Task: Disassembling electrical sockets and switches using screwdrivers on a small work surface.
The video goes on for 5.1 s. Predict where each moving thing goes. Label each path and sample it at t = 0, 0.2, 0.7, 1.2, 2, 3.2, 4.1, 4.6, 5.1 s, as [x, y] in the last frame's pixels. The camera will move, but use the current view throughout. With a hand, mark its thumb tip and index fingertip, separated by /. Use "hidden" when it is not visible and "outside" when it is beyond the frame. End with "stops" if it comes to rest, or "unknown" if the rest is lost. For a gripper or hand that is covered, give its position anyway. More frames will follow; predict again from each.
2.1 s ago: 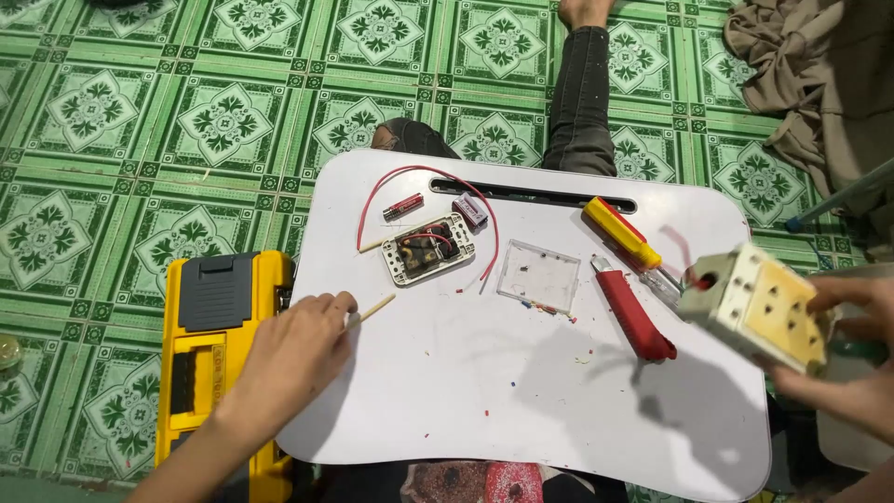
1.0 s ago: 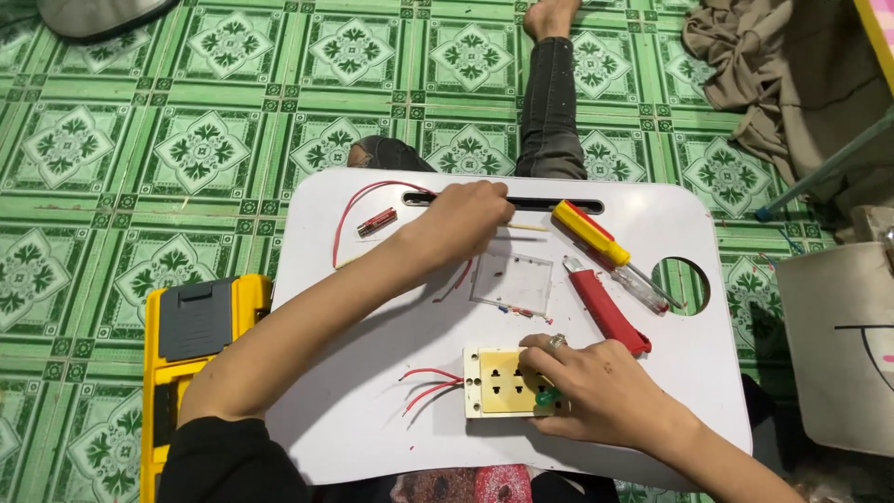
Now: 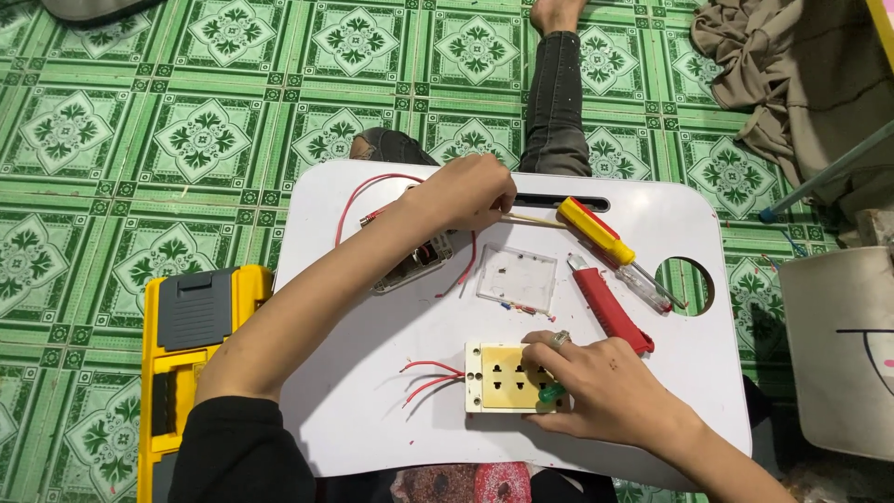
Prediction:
cream socket box with red wires: [515, 379] [514, 377] [514, 377] [512, 375] [509, 358] [503, 346] stops
small green screwdriver: [550, 394] [549, 394] [549, 393] [547, 391] [648, 252] [589, 308] [577, 322] [550, 328] [544, 326]
left hand: [491, 210]/[497, 212] [499, 209]/[506, 213] [494, 207]/[501, 208] [498, 213]/[500, 200] [488, 389]/[500, 323] [474, 375]/[530, 311] [502, 367]/[530, 295] [500, 368]/[531, 303] [501, 366]/[529, 308]
right hand: [537, 420]/[537, 366] [536, 419]/[537, 364] [531, 419]/[536, 364] [530, 416]/[534, 359] [640, 264]/[637, 236] [567, 319]/[593, 287] [553, 326]/[588, 307] [546, 329]/[555, 321] [542, 328]/[544, 317]

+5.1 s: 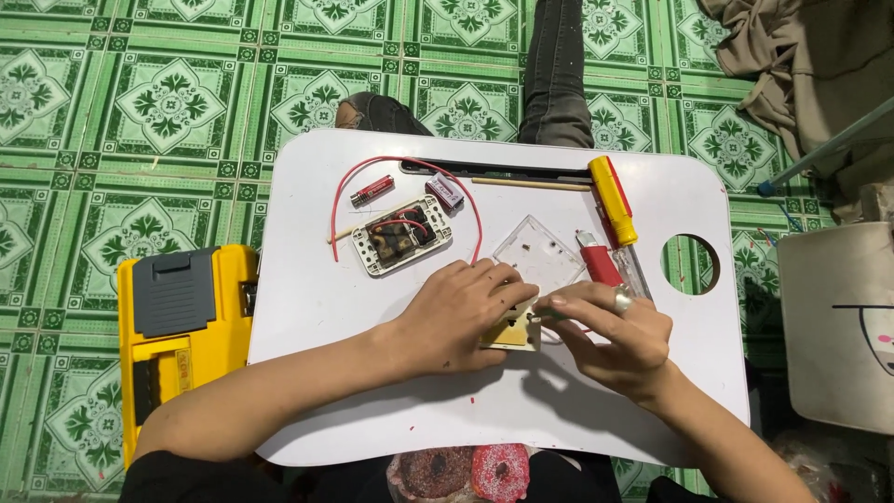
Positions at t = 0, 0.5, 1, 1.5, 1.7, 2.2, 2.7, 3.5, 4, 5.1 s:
right hand: [545, 313]/[549, 302] [550, 312]/[554, 299] [557, 311]/[562, 291] [556, 318]/[559, 289] [554, 310]/[567, 280] [542, 307]/[539, 302] [539, 309]/[535, 299] stops

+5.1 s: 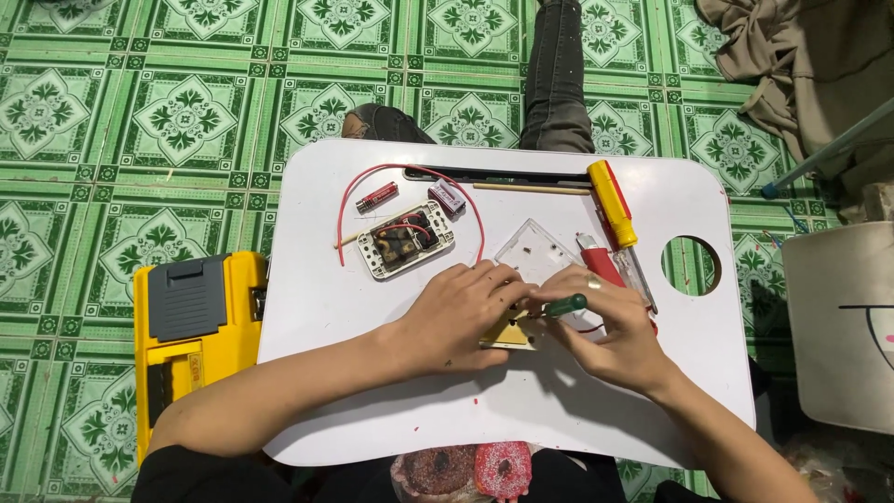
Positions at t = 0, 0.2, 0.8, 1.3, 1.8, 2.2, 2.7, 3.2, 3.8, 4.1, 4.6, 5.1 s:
cream socket box with red wires: [508, 331] [507, 328] [501, 328] [533, 334] [454, 290] stops
small green screwdriver: [560, 306] [559, 313] [558, 311] [583, 285] [700, 258] [692, 251] [653, 231] [687, 209] [693, 221] stops
left hand: [503, 352]/[525, 291] [519, 361]/[528, 291] [523, 329]/[523, 312] [523, 315]/[522, 310] [520, 305]/[525, 289] [526, 298]/[522, 297] [523, 310]/[534, 295] [522, 321]/[528, 301] [523, 314]/[532, 297] [534, 304]/[531, 299] [522, 321]/[516, 302] [525, 321]/[524, 298]
right hand: [539, 315]/[531, 299] [539, 317]/[538, 301] [537, 314]/[535, 304] [564, 298]/[555, 277] [663, 278]/[677, 248] [652, 268]/[664, 236] [637, 264]/[630, 234] [666, 233]/[665, 207] [674, 242]/[673, 217] stops

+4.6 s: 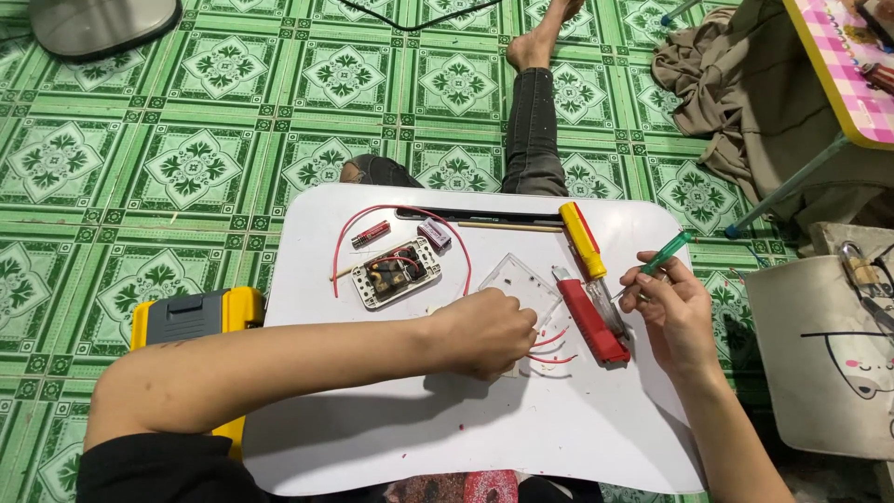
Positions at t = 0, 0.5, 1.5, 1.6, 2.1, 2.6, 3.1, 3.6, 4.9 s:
cream socket box with red wires: [508, 369] [508, 369] [508, 369] [508, 369] [508, 369] [508, 369] [508, 369] [478, 349] [470, 355]
small green screwdriver: [659, 257] [660, 259] [654, 260] [653, 258] [659, 257] [658, 258] [652, 266] [532, 301] [458, 330]
left hand: [508, 352]/[502, 333] [511, 351]/[509, 328] [505, 353]/[511, 329] [501, 351]/[511, 327] [508, 267]/[517, 264] [507, 280]/[520, 283] [476, 321]/[474, 284] [437, 379]/[454, 312] [443, 387]/[453, 323]
right hand: [642, 277]/[642, 254] [643, 277]/[641, 254] [636, 278]/[634, 256] [635, 277]/[633, 255] [640, 277]/[639, 254] [639, 277]/[637, 255] [630, 288]/[634, 265] [517, 315]/[500, 279] [443, 342]/[445, 322]

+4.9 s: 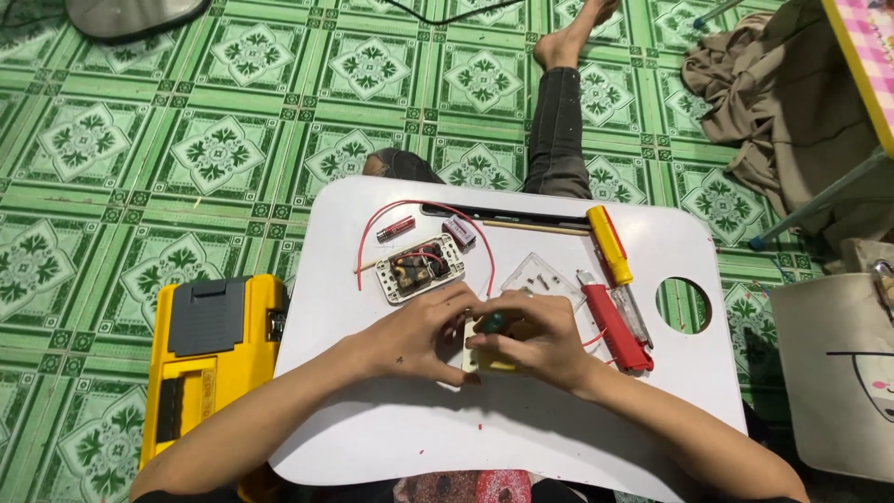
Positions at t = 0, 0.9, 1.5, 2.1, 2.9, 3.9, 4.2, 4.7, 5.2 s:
cream socket box with red wires: [496, 352] [496, 359] [511, 346] [510, 347] [509, 347] [508, 356] stops
large yellow and red screwdriver: [610, 251] [610, 251] [610, 251] [601, 236] [634, 222] [505, 293] [500, 285] [488, 306] [492, 299]
small green screwdriver: [490, 326] [489, 326] [570, 227] [547, 249] stops
left hand: [470, 382]/[481, 320] [472, 376]/[466, 330] [476, 378]/[492, 311] [474, 380]/[491, 310] [478, 377]/[492, 305] [474, 371]/[481, 319] [479, 373]/[482, 326] [481, 372]/[479, 335] [484, 368]/[479, 331]
right hand: [473, 338]/[475, 317] [478, 334]/[472, 336] [568, 250]/[569, 231] [589, 235]/[590, 211] [639, 232]/[629, 188] [490, 327]/[496, 279] [489, 324]/[491, 286] [502, 327]/[466, 308] [483, 335]/[478, 308]

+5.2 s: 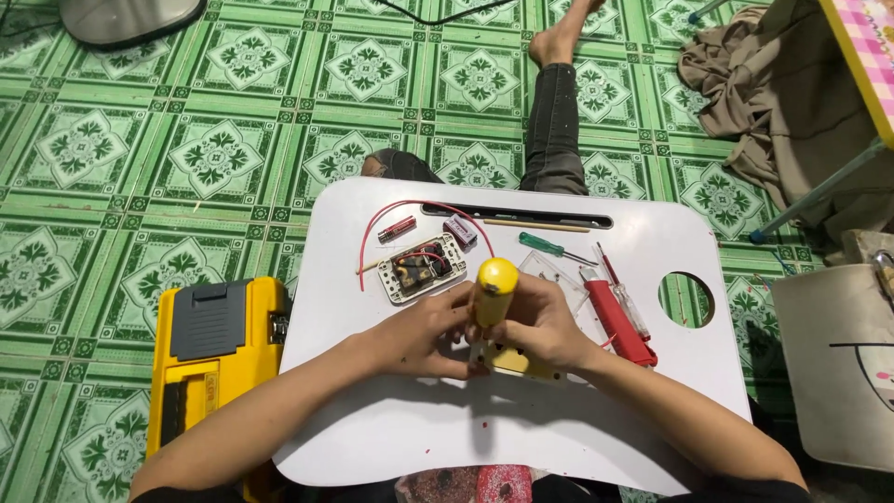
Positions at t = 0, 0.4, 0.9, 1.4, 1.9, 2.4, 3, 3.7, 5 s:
large yellow and red screwdriver: [492, 298] [508, 306] [503, 302] [526, 299] [526, 279] [519, 308] [517, 306] [504, 290] [526, 298]
left hand: [485, 367]/[479, 330] [484, 367]/[473, 331] [486, 371]/[473, 336] [483, 371]/[476, 332] [488, 365]/[481, 329] [485, 342]/[474, 335] stops
right hand: [483, 334]/[478, 307] [483, 335]/[480, 321] [490, 333]/[476, 315] [494, 334]/[491, 312] [490, 337]/[480, 314] [495, 336]/[492, 319] [487, 337]/[483, 318] [504, 332]/[484, 323] [485, 335]/[491, 327]

